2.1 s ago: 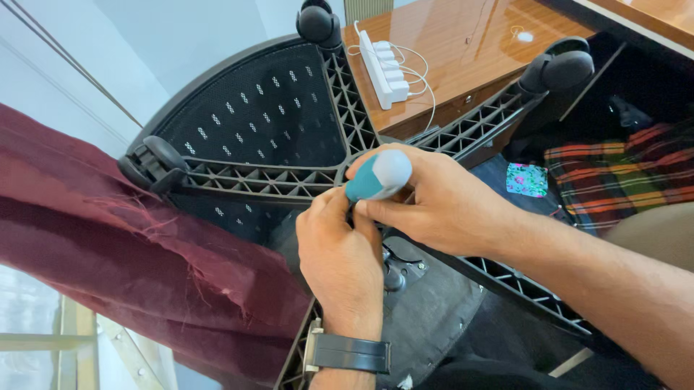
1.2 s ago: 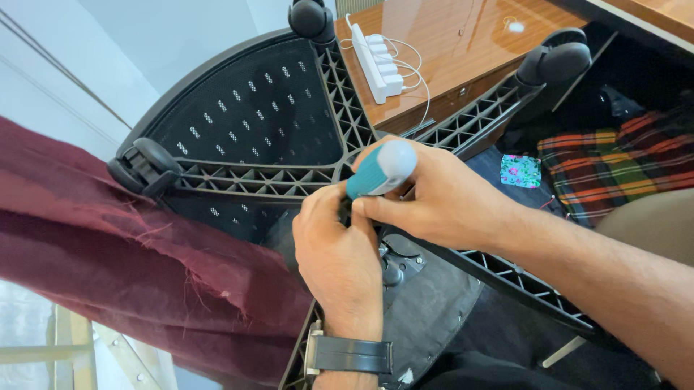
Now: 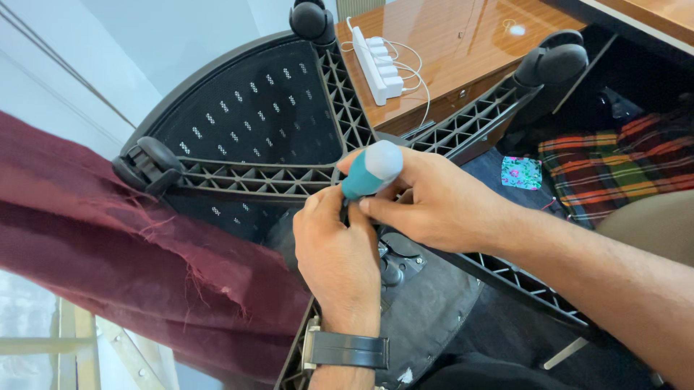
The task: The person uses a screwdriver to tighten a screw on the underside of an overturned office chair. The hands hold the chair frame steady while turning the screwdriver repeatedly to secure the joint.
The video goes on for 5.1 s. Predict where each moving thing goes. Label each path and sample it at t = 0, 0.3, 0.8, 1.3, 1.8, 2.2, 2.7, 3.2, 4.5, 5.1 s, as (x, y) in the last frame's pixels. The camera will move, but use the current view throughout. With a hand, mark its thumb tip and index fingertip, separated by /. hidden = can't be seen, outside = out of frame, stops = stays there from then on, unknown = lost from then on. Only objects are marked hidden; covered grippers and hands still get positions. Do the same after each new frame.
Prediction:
teal and grey screwdriver: (369, 173) (377, 170) (371, 178) (372, 173) (375, 171) (372, 173) (370, 179) (384, 165) (370, 170) (384, 164)
right hand: (360, 210)/(340, 171) (362, 207)/(353, 166) (355, 209)/(334, 178) (362, 211)/(358, 180) (363, 211)/(342, 174) (355, 212)/(337, 177) (355, 213)/(331, 176) (359, 206)/(366, 178) (350, 218)/(333, 174) (361, 208)/(367, 169)

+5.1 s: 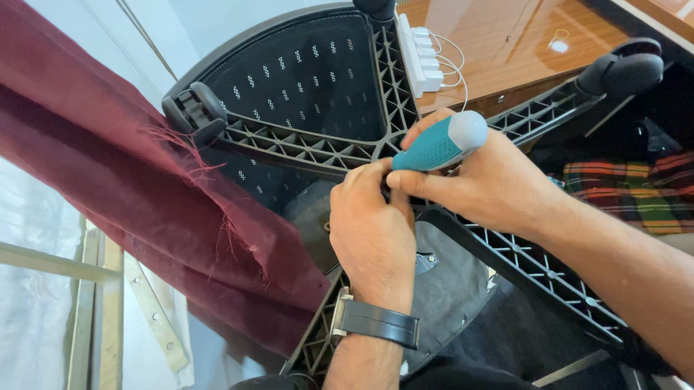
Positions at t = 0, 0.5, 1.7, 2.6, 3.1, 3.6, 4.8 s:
teal and grey screwdriver: (432, 146) (406, 161) (423, 152) stops
right hand: (401, 187)/(412, 150) (396, 193)/(380, 159) (401, 191)/(399, 159) (393, 194)/(395, 154) (398, 186)/(387, 155) (401, 191)/(397, 159) (405, 190)/(391, 152)

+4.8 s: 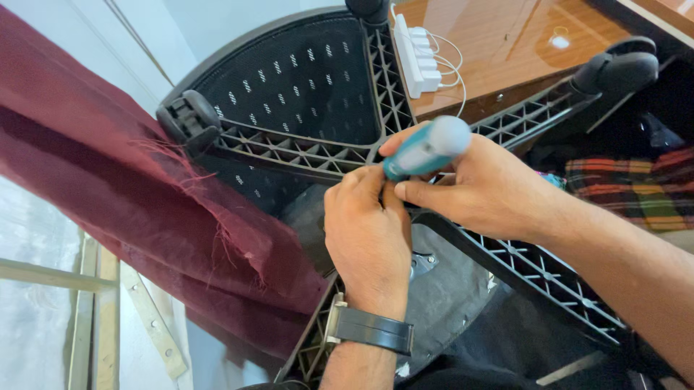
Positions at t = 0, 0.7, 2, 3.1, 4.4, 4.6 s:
teal and grey screwdriver: (421, 152) (419, 154) (421, 154) (430, 151) (417, 162) (406, 156)
right hand: (401, 193)/(388, 155) (399, 192)/(383, 154) (399, 195)/(398, 159) (400, 192)/(403, 158) (403, 194)/(406, 161) (405, 189)/(393, 154)

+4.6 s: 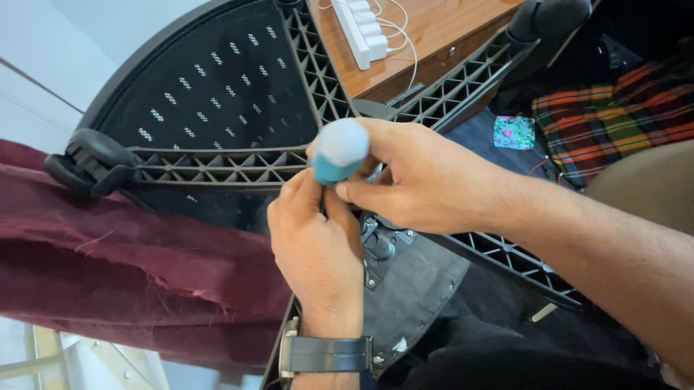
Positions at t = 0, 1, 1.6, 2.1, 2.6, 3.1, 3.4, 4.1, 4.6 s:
teal and grey screwdriver: (337, 155) (355, 157) (339, 172) (357, 150) (329, 155) (356, 160) (363, 152) (343, 161) (352, 169)
right hand: (336, 195)/(319, 158) (340, 195)/(336, 157) (339, 195)/(322, 160) (333, 195)/(322, 149) (340, 194)/(324, 163) (345, 198)/(345, 162) (335, 197)/(329, 156) (336, 197)/(329, 165) (331, 198)/(332, 155)

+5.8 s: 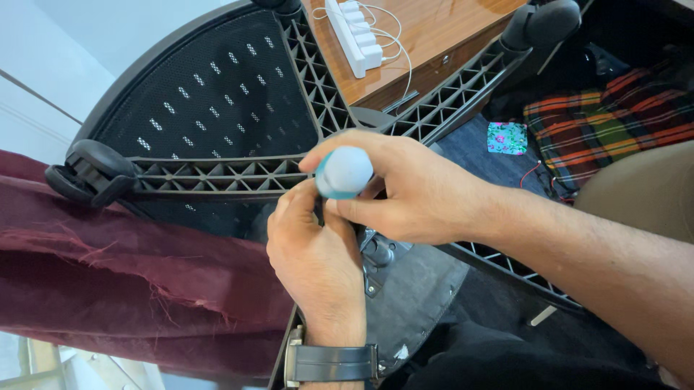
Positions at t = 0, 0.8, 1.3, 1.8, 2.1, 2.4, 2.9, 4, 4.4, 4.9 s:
teal and grey screwdriver: (342, 175) (329, 186) (343, 166) (337, 177) (346, 166) (344, 168) (337, 183) (352, 168) (345, 175) (342, 171)
right hand: (328, 208)/(312, 166) (332, 215)/(301, 170) (324, 208)/(324, 172) (321, 212)/(314, 167) (326, 215)/(315, 170) (324, 212)/(320, 175) (332, 216)/(313, 168) (330, 211)/(306, 176) (329, 210)/(308, 179) (336, 211)/(331, 170)

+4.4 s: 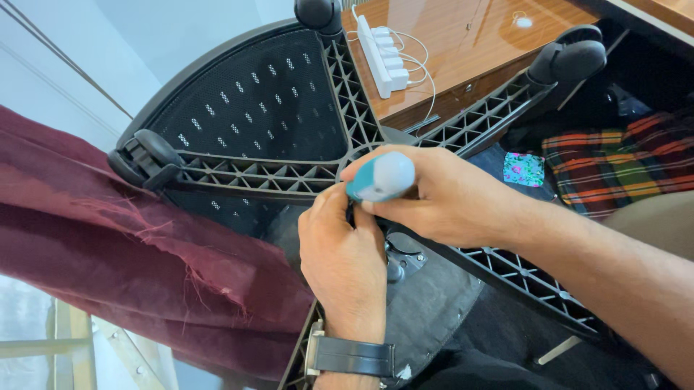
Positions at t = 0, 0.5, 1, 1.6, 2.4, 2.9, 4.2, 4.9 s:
teal and grey screwdriver: (377, 180) (373, 176) (367, 185) (363, 187) (373, 179) (376, 183) (366, 184) (368, 183)
left hand: (364, 199)/(355, 186) (372, 203)/(360, 187) (368, 203)/(361, 194) (374, 195)/(365, 175) (368, 200)/(359, 190) stops
right hand: (361, 210)/(344, 180) (365, 212)/(364, 174) (365, 207)/(346, 172) (368, 212)/(341, 151) (363, 208)/(339, 168) (367, 210)/(361, 177) (368, 206)/(338, 167) (359, 208)/(337, 178)

